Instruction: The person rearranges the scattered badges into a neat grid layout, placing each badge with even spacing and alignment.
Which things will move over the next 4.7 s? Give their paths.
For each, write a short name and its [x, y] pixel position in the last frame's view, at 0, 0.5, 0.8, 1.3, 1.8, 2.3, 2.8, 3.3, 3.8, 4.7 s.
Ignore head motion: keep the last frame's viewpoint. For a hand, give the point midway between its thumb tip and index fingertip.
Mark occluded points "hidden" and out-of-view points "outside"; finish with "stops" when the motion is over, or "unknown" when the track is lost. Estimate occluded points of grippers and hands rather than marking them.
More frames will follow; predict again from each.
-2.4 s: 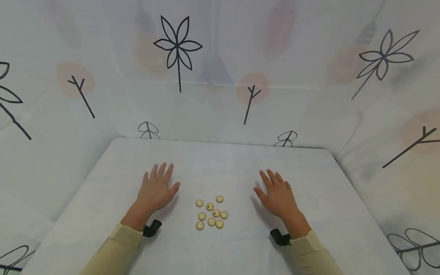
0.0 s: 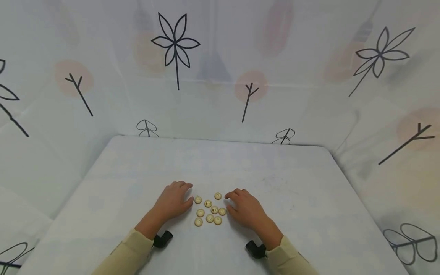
round cream badge: [198, 200] [198, 200] [198, 200] [198, 200] [198, 199] [197, 197] [196, 193] [189, 186] [184, 178] [176, 172]
left hand: [198, 193] [202, 198] [204, 200] [204, 202] [205, 201] [204, 199] [202, 196] [196, 188] [190, 180] [181, 173]
right hand: [233, 204] [228, 210] [228, 211] stops

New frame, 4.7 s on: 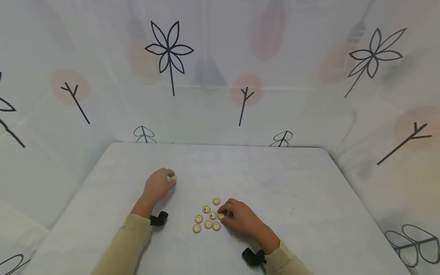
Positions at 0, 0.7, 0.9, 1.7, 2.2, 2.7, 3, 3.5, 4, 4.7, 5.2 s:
round cream badge: [173, 178] [167, 174] [165, 173] [162, 175] [162, 175] [162, 175] hidden hidden hidden [162, 175] [162, 175]
left hand: [179, 179] [172, 174] [171, 174] [168, 175] [167, 175] [167, 175] [170, 175] [177, 178] [185, 183] [195, 190] [201, 198]

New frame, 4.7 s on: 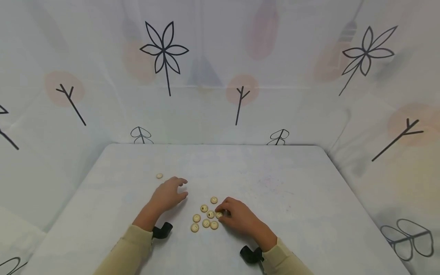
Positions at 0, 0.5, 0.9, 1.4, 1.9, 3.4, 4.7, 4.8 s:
round cream badge with dark mark: [204, 208] [204, 208] [204, 208] [204, 208] [204, 208] [202, 204] [189, 189] [189, 188]
left hand: [192, 190] [199, 197] [204, 204] [209, 209] [211, 210] [209, 206] [196, 190] [195, 189]

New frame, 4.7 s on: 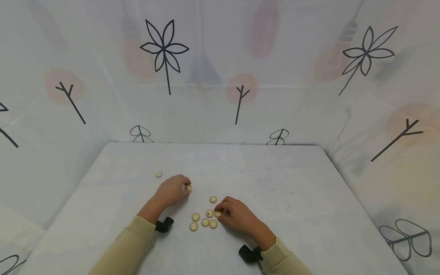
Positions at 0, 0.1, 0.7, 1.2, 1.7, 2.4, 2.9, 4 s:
round cream badge with dark mark: [188, 188] [188, 187] [183, 183] [179, 179] [177, 178] [172, 176] stops
left hand: [195, 189] [194, 188] [189, 184] [185, 180] [182, 179] [177, 177] [175, 175] [175, 174]

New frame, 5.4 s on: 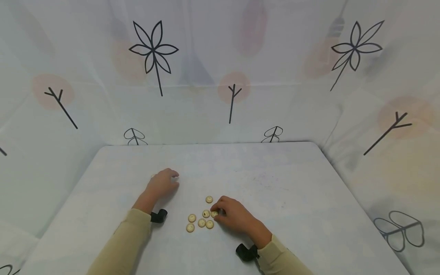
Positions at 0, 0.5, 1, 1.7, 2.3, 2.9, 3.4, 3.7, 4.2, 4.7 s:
round cream badge: [209, 199] [209, 199] [209, 199] [209, 199] [209, 199] [209, 199] [208, 196] [207, 194] [202, 190] [196, 187]
left hand: [182, 181] [191, 185] [199, 190] [210, 197] [216, 200] [215, 202] [215, 198] [213, 197] [208, 192] [203, 189]

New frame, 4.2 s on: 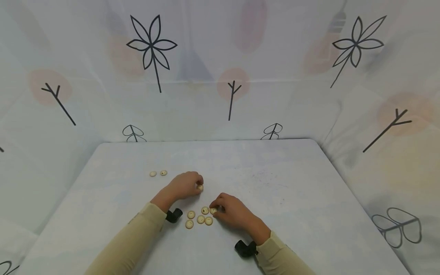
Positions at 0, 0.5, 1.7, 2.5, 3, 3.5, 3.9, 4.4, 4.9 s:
round cream badge: [201, 187] [195, 184] [185, 177] [180, 174] [177, 173] stops
left hand: [207, 189] [202, 186] [191, 178] [185, 174] [183, 173] stops

